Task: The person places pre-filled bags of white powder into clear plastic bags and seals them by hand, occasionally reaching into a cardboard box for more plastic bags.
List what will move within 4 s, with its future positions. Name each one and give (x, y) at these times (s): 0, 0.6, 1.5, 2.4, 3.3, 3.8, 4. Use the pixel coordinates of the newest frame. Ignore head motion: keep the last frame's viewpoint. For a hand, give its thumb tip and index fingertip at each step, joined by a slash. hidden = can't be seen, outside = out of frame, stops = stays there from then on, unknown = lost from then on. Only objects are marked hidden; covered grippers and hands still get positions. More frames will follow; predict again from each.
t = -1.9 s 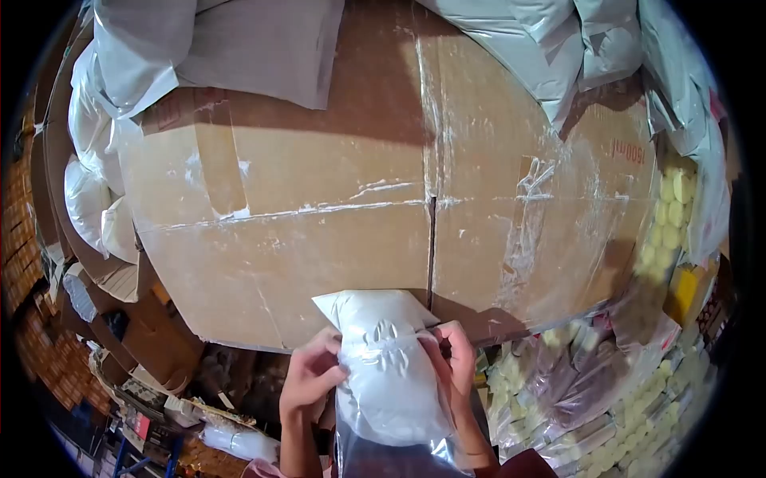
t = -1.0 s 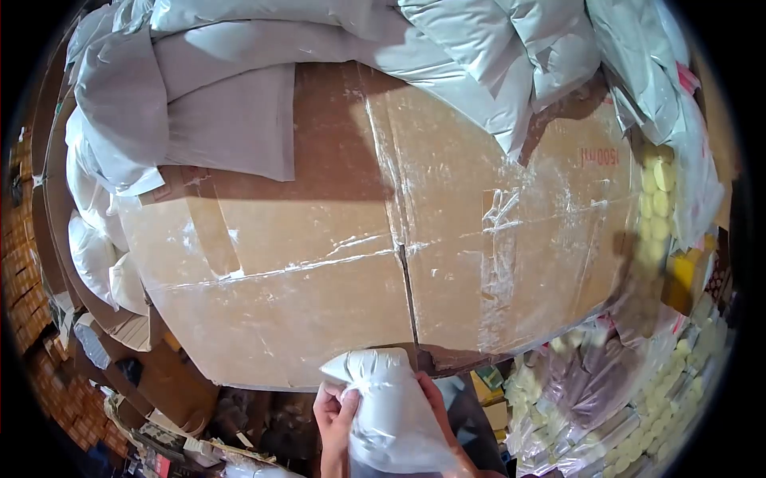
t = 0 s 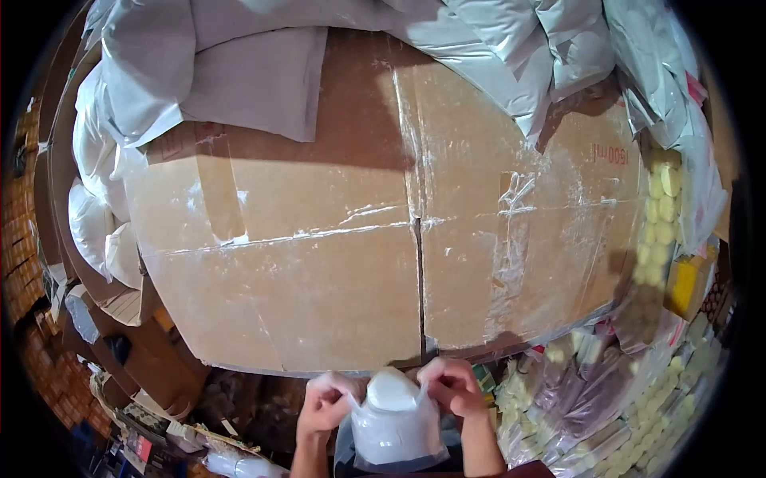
white powder bag: (394, 416) (372, 477) (360, 476) (368, 433) outside (364, 469) (360, 466)
clear zip bag: (395, 430) outside (362, 477) (377, 440) outside (365, 473) (361, 469)
left hand: (354, 396)/(354, 397) outside outside (342, 446)/(335, 430) outside outside/(309, 477) outside/(309, 476)
right hand: (421, 389)/(420, 385) outside (433, 462)/(426, 462) (439, 437)/(441, 435) outside (428, 469)/(440, 467) (431, 474)/(436, 466)

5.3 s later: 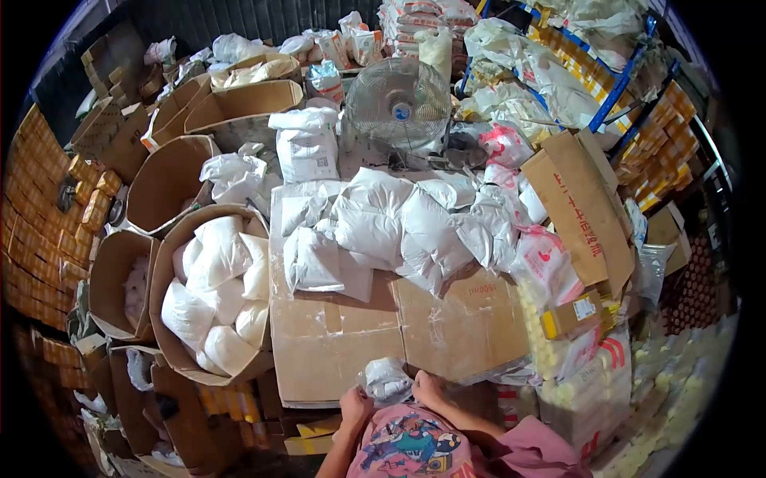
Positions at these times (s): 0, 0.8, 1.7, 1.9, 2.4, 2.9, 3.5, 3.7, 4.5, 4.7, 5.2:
white powder bag: (387, 379) (408, 352) (415, 350) (416, 350) (415, 348) (414, 349) (422, 341) (422, 341) (420, 357) stops
clear zip bag: (387, 382) (408, 352) (416, 355) (416, 355) (416, 353) (415, 353) (422, 345) (422, 346) (419, 361) stops
left hand: (367, 397)/(364, 395) (381, 346)/(380, 348) (397, 387)/(396, 382) (406, 389)/(403, 388) (435, 382)/(434, 381) (438, 381)/(438, 379) (412, 357)/(393, 349) (417, 355)/(405, 349) (420, 393)/(416, 391) (436, 386)/(434, 384) (423, 385)/(422, 385)
right hand: (415, 381)/(418, 380) (433, 334)/(427, 338) (439, 383)/(439, 373) (440, 378)/(437, 376) (444, 374)/(442, 377) (444, 376)/(445, 377) (426, 352)/(435, 342) (426, 354)/(435, 344) (441, 381)/(439, 383) stops

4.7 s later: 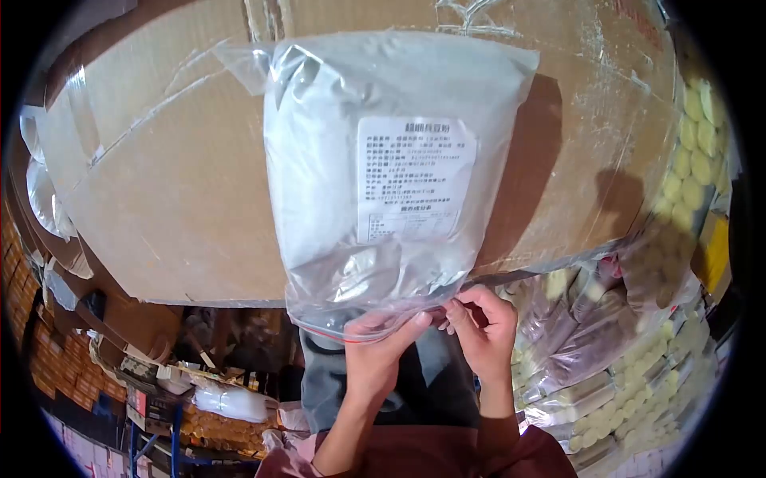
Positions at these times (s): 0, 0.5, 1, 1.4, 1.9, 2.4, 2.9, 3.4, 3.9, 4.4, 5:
white powder bag: (389, 165) (400, 159) (415, 159) (376, 192) outside outside hidden hidden hidden hidden hidden
clear zip bag: (387, 185) (399, 176) (415, 178) (375, 233) outside outside hidden hidden hidden hidden hidden
left hand: (425, 321)/(420, 299) (382, 304)/(382, 302) (300, 312)/(299, 310) (272, 258)/(246, 187) unknown
right hand: (444, 305)/(445, 305) (446, 298)/(453, 305) (453, 297)/(460, 300) (463, 247)/(503, 147) unknown

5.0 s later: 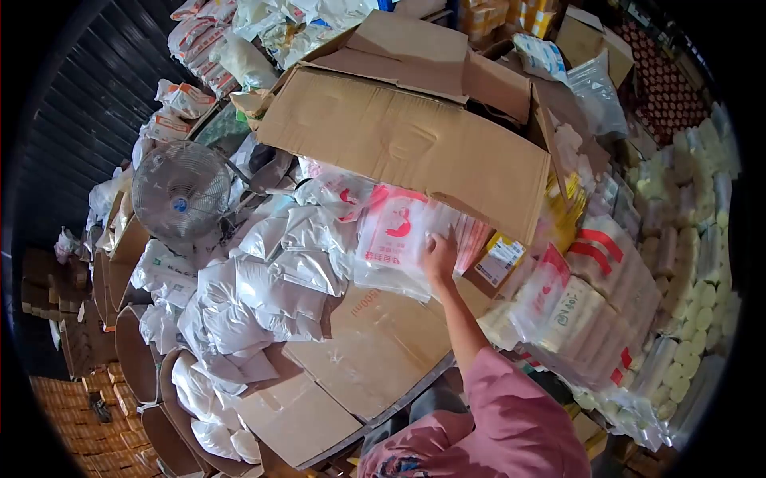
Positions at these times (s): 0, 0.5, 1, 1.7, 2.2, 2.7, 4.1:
clear zip bag: (399, 245) (404, 250) (322, 292) (273, 471) outside outside outside
left hand: (343, 443)/(345, 443) (336, 446)/(340, 446) (322, 461)/(326, 460) (272, 455)/(280, 454) (241, 477)/(245, 475) outside outside
right hand: (431, 238)/(434, 233) (445, 232)/(450, 231) (296, 336)/(296, 330) (281, 462)/(279, 455) outside/(249, 474) outside outside

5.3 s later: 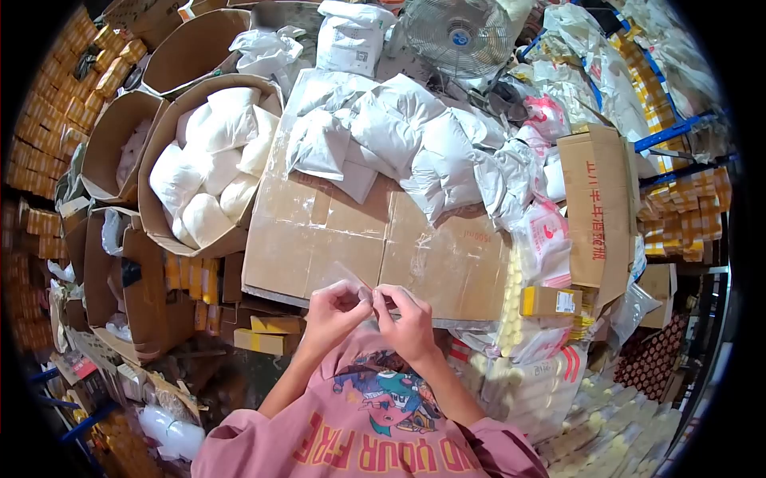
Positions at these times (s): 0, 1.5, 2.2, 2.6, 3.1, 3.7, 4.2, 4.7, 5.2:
white powder bag: (318, 146) (318, 146) (318, 146) (318, 146) (318, 146) (318, 146) (328, 153) (377, 294) (389, 277)
clear zip bag: (345, 305) (416, 298) (387, 289) (343, 299) (316, 304) (319, 211) (322, 199) (372, 311) (378, 339)
left hand: (368, 300)/(366, 300) (395, 296)/(383, 305) (369, 271)/(354, 283) (339, 275)/(328, 288) (323, 280)/(325, 278) (297, 175)/(301, 189) (301, 168)/(308, 174) (351, 266)/(348, 277) (371, 301)/(366, 310)
right hand: (378, 297)/(381, 292) (445, 282)/(449, 283) (428, 267)/(432, 266) (368, 314)/(370, 313) (371, 265)/(382, 272) (333, 181)/(341, 187) (336, 174)/(338, 180) (403, 271)/(405, 275) (400, 309)/(400, 317)

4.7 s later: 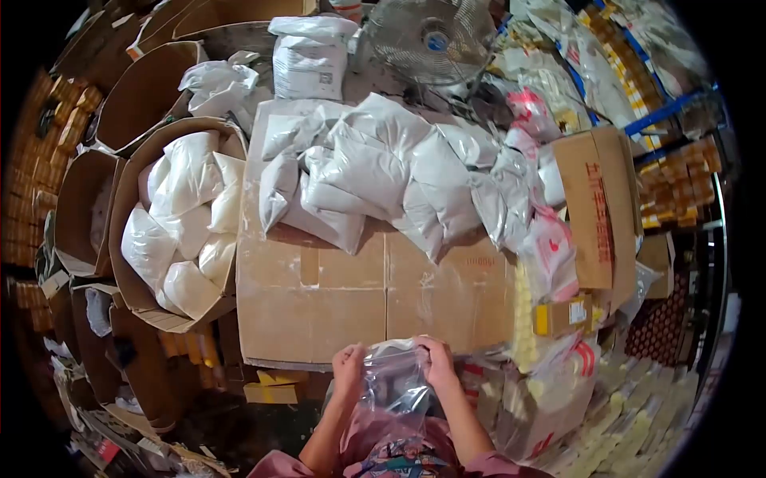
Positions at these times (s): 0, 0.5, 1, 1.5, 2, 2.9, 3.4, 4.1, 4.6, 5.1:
white powder bag: (393, 364) (396, 325) (392, 334) (392, 334) (393, 334) (400, 322) (405, 346) (397, 354) (398, 348) (397, 358)
clear zip bag: (393, 388) (399, 396) (405, 380) (405, 381) (397, 371) (403, 348) (411, 357) (397, 372) (398, 362) (401, 369)
left hand: (360, 345)/(360, 358) (383, 358)/(381, 369) (382, 395)/(381, 394) (383, 381)/(382, 381) (374, 363)/(374, 367) (384, 334)/(379, 333) (393, 344)/(384, 345) (386, 354)/(386, 360) (383, 349)/(378, 352) (386, 349)/(384, 352)
right hand: (418, 339)/(421, 344) (415, 360)/(416, 368) (434, 383)/(434, 384) (422, 361)/(422, 360) (416, 355)/(417, 355) (423, 336)/(424, 329) (419, 342)/(423, 336) (418, 357)/(415, 362) (420, 346)/(424, 346) (416, 349)/(416, 349)

